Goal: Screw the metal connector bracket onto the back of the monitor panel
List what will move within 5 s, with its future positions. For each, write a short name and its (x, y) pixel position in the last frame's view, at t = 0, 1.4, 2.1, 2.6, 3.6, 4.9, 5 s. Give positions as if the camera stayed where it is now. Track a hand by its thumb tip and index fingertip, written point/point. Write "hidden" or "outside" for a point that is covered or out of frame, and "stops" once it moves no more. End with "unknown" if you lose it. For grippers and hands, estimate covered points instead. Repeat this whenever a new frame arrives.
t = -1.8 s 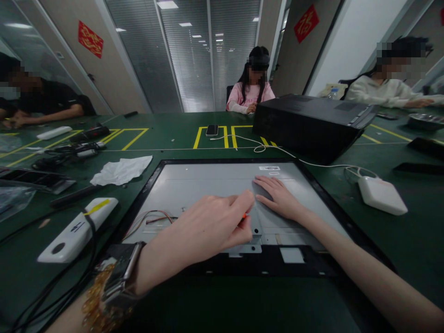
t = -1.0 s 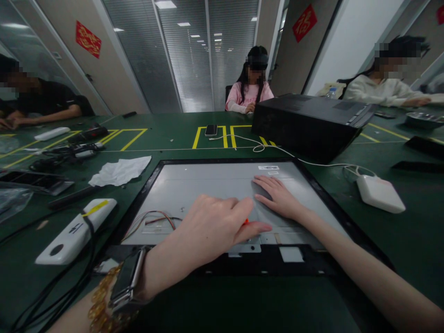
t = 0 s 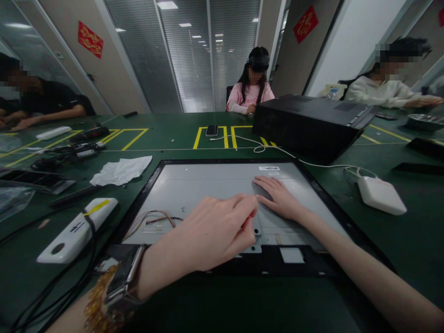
orange and black screwdriver: hidden (245, 235) (246, 228) (244, 225) (251, 224) (246, 218) (242, 213)
left hand: (250, 220)/(248, 223) (251, 214)/(243, 220) (250, 216)/(242, 217) (241, 224)/(244, 221) (251, 225)/(251, 226) (244, 220)/(248, 217) (239, 212)/(248, 208)

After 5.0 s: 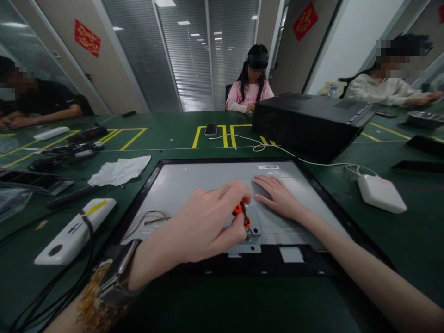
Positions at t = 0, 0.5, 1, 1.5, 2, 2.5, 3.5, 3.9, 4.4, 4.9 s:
orange and black screwdriver: (241, 213) (222, 208) (225, 210) (223, 210) (224, 210) (215, 210) (218, 216) (217, 215) stops
left hand: (238, 213)/(247, 208) (227, 202)/(222, 207) (228, 204)/(223, 207) (226, 205)/(222, 207) (225, 206)/(222, 207) (221, 199)/(206, 207) (229, 206)/(215, 215) (221, 207)/(219, 212) (217, 203)/(216, 209) (221, 203)/(212, 213)

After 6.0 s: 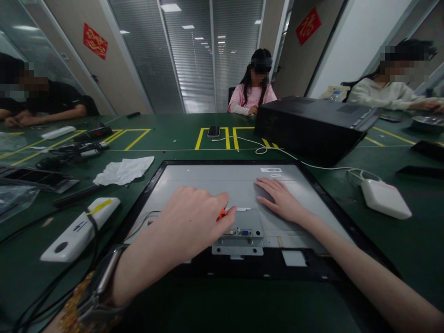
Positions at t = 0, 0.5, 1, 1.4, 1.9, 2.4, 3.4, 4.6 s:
left hand: (232, 208)/(215, 216) (227, 206)/(225, 212) (227, 214)/(223, 218) (228, 205)/(220, 201) (224, 206)/(221, 212) (235, 208)/(217, 205) (226, 203)/(220, 210) (226, 212)/(216, 220)

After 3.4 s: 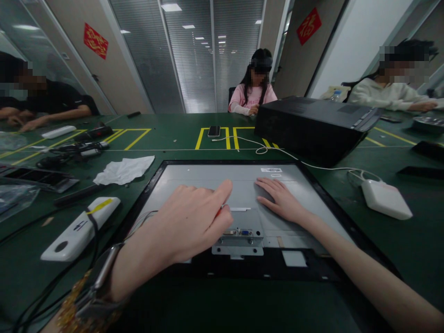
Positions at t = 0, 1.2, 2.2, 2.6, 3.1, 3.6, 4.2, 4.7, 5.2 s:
orange and black screwdriver: (221, 210) (217, 217) (214, 221) (216, 217) (216, 213) (217, 214) (220, 221) (240, 215) (247, 221)
left hand: (226, 204)/(220, 210) (226, 212)/(216, 220) (219, 210)/(215, 207) (228, 212)/(220, 215) (238, 210)/(215, 209) (222, 212)/(219, 212) (230, 220)/(223, 213) (251, 220)/(240, 218) (257, 225)/(250, 224)

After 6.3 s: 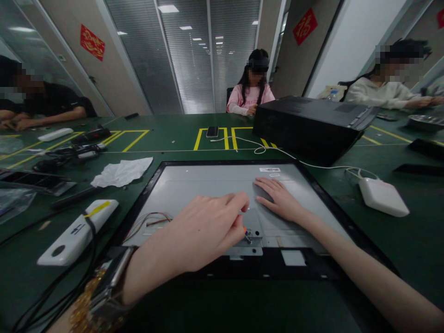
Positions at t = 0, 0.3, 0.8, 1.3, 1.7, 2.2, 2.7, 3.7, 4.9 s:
orange and black screwdriver: (244, 229) (244, 229) (245, 230) (242, 227) (238, 222) (241, 223) (239, 230) (244, 230) (248, 226)
left hand: (242, 217)/(239, 218) (244, 227)/(244, 229) (244, 219)/(240, 225) (239, 227)/(241, 226) (251, 221)/(240, 218) (235, 218)/(237, 218) (252, 230)/(242, 227) (241, 227)/(244, 223) (256, 227)/(246, 227)

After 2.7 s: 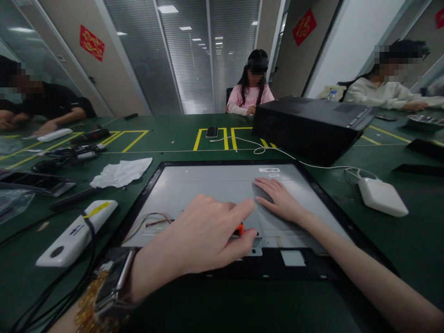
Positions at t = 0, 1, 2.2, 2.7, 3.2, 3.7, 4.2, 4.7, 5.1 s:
orange and black screwdriver: (239, 230) (243, 230) (247, 226) (249, 232) (247, 232) (245, 234) (244, 235) stops
left hand: (251, 230)/(242, 227) (241, 227)/(244, 223) (255, 228)/(245, 227) (245, 228)/(248, 233) (253, 235)/(250, 234) (263, 238)/(253, 240) (251, 230)/(249, 233) (266, 240)/(234, 233) (248, 232)/(245, 235)

